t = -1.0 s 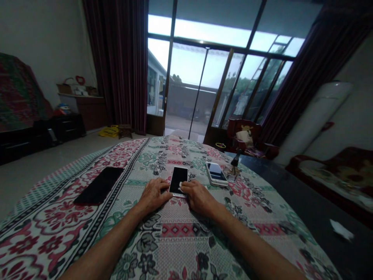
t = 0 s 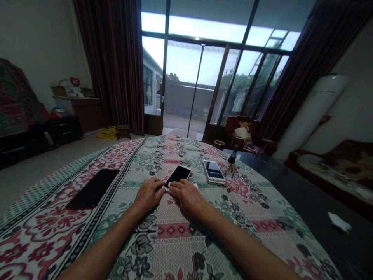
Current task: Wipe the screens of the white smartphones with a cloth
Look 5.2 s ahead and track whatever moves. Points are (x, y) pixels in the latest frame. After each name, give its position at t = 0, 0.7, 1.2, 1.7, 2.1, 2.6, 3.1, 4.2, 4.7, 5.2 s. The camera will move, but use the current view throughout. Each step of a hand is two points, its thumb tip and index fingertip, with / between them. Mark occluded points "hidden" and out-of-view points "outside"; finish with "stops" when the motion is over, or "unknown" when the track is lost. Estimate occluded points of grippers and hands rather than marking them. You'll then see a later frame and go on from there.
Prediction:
small white wiping cloth: (170, 185) (178, 177) (167, 183) (161, 181) (168, 178) (176, 173) (164, 179) hidden (163, 183) (164, 184)
left hand: (164, 188)/(167, 185) (178, 194)/(168, 184) (165, 196)/(159, 181) (164, 196)/(158, 183) stops
right hand: (176, 195)/(169, 194) (183, 185)/(178, 181) (172, 189)/(169, 191) (167, 191)/(163, 190) (169, 181)/(165, 182) (180, 178)/(174, 180) (169, 186)/(164, 184) (165, 192)/(161, 190) (166, 193)/(164, 193) (166, 194)/(166, 195)

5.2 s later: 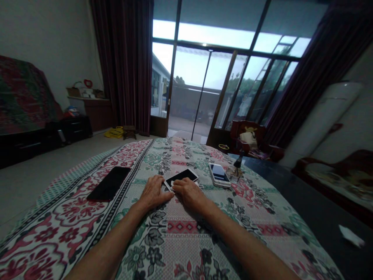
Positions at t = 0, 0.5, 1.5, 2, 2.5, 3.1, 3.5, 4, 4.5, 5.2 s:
small white wiping cloth: (173, 184) (174, 187) (176, 184) (182, 179) (185, 172) (185, 173) (185, 171) (175, 173) (183, 171) (177, 178)
right hand: (175, 193)/(174, 195) (177, 196)/(175, 198) (179, 192)/(175, 192) (185, 187)/(180, 185) (189, 180)/(185, 179) (186, 178)/(183, 176) (187, 176)/(183, 172) (178, 178)/(174, 179) (186, 174)/(181, 174) (174, 178)/(170, 179)

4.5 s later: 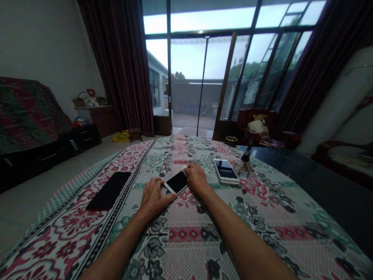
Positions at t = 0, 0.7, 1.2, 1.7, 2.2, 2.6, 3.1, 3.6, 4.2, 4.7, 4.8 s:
small white wiping cloth: (185, 170) (179, 179) (173, 186) (168, 182) (172, 185) (193, 171) (178, 175) (169, 180) (184, 168) (183, 171) (188, 168)
right hand: (188, 174)/(183, 174) (176, 179)/(172, 180) (178, 192)/(174, 194) (174, 190)/(171, 189) (176, 192)/(172, 193) (198, 175)/(193, 175) (183, 181)/(180, 181) (172, 186)/(170, 185) (188, 173)/(184, 174) (187, 173)/(181, 173) (191, 171)/(185, 170)

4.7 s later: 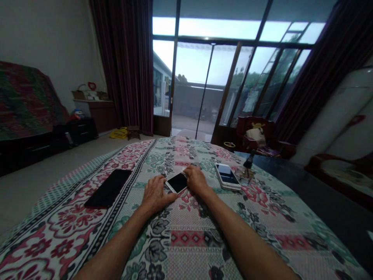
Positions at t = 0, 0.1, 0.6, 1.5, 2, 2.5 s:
small white wiping cloth: (185, 173) (190, 170) (179, 179) (190, 174) (187, 172) (175, 177)
right hand: (188, 175)/(182, 175) (193, 173)/(187, 172) (182, 185)/(179, 183) (192, 179)/(188, 178) (190, 174)/(185, 175) (179, 183)/(175, 183)

